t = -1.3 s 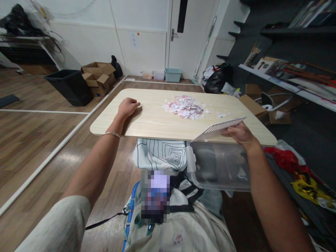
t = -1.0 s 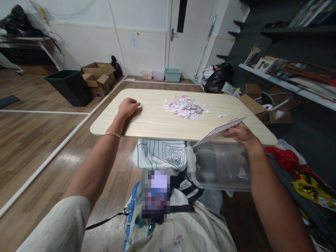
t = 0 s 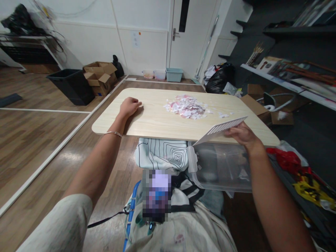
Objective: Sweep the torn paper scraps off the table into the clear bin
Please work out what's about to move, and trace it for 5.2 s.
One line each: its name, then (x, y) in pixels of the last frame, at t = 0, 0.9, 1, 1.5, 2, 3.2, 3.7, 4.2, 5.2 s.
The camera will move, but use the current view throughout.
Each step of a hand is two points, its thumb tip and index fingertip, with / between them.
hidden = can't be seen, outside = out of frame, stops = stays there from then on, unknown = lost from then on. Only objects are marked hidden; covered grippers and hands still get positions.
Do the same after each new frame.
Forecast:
white slotted plastic scraper: (220, 131) (217, 122) (216, 122) (216, 122) (217, 122) (215, 122) (256, 106) (255, 110) (252, 118)
small torn paper scrap: (222, 115) (222, 115) (222, 115) (222, 115) (222, 115) (222, 115) (222, 115) (219, 117) (215, 119)
right hand: (223, 130)/(226, 122) (216, 125)/(223, 121) (216, 125)/(223, 120) (216, 125)/(223, 120) (216, 126)/(223, 118) (216, 125)/(222, 119) (249, 116)/(265, 115) unknown

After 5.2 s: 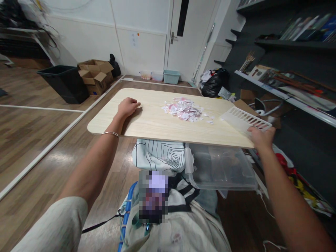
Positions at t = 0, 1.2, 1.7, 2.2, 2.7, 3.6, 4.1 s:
right hand: (247, 129)/(256, 124) (245, 131)/(260, 129) (245, 131)/(258, 128) (241, 127)/(252, 127) stops

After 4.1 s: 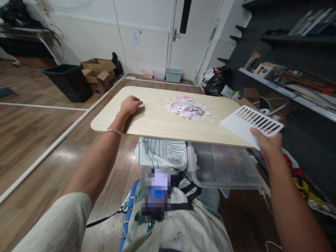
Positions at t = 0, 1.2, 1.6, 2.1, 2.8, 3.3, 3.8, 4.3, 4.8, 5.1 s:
white slotted plastic scraper: (251, 125) (245, 135) (248, 124) (243, 123) (240, 125) (241, 130) (238, 127) (237, 124) (234, 125) (230, 127)
small torn paper scrap: (214, 121) (214, 121) (214, 121) (214, 121) (209, 126) (208, 127) (207, 127) (207, 130) (206, 133) (204, 134)
right hand: (247, 129)/(256, 128) (245, 136)/(251, 130) (245, 126)/(252, 122) (240, 126)/(246, 124) (239, 127)/(245, 124) (240, 133)/(246, 128) (236, 130)/(242, 126) (235, 127)/(242, 121) (233, 129)/(240, 122) (230, 131)/(237, 123)

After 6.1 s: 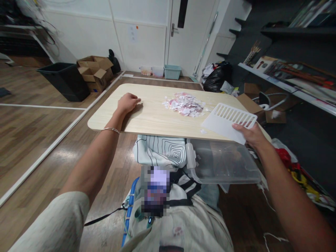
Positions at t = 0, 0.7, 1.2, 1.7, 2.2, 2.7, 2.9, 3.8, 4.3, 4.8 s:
white slotted plastic scraper: (229, 122) (228, 121) (228, 125) (234, 124) (230, 127) (230, 128) (230, 128) (230, 128) (230, 127) (238, 117)
small torn paper scrap: (203, 131) (204, 132) (203, 133) (204, 135) (204, 134) (204, 137) (204, 138) hidden hidden hidden
right hand: (228, 125)/(234, 120) (226, 124)/(233, 118) (227, 128)/(231, 120) (233, 127)/(238, 118) (231, 130)/(235, 121) (231, 130)/(234, 122) (231, 131)/(235, 122) (231, 131)/(236, 121) (230, 129)/(234, 121) (234, 119)/(244, 116)

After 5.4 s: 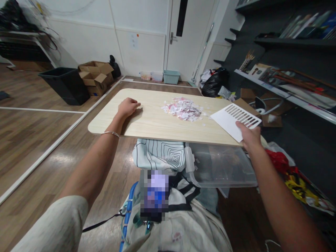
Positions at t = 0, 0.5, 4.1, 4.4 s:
white slotted plastic scraper: (236, 121) (228, 127) stops
right hand: (233, 122)/(240, 121) (227, 130)/(234, 124) (230, 131)/(235, 123) (230, 132)/(236, 122)

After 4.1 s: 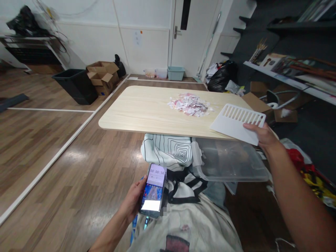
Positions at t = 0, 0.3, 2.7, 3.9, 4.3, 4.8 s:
white slotted plastic scraper: (238, 123) (238, 123) (246, 115) (243, 117) (243, 117) (232, 113)
right hand: (239, 126)/(244, 118) (239, 126)/(245, 116) (242, 118)/(251, 114) (241, 118)/(250, 116) (242, 119)/(250, 116) (231, 115)/(239, 111)

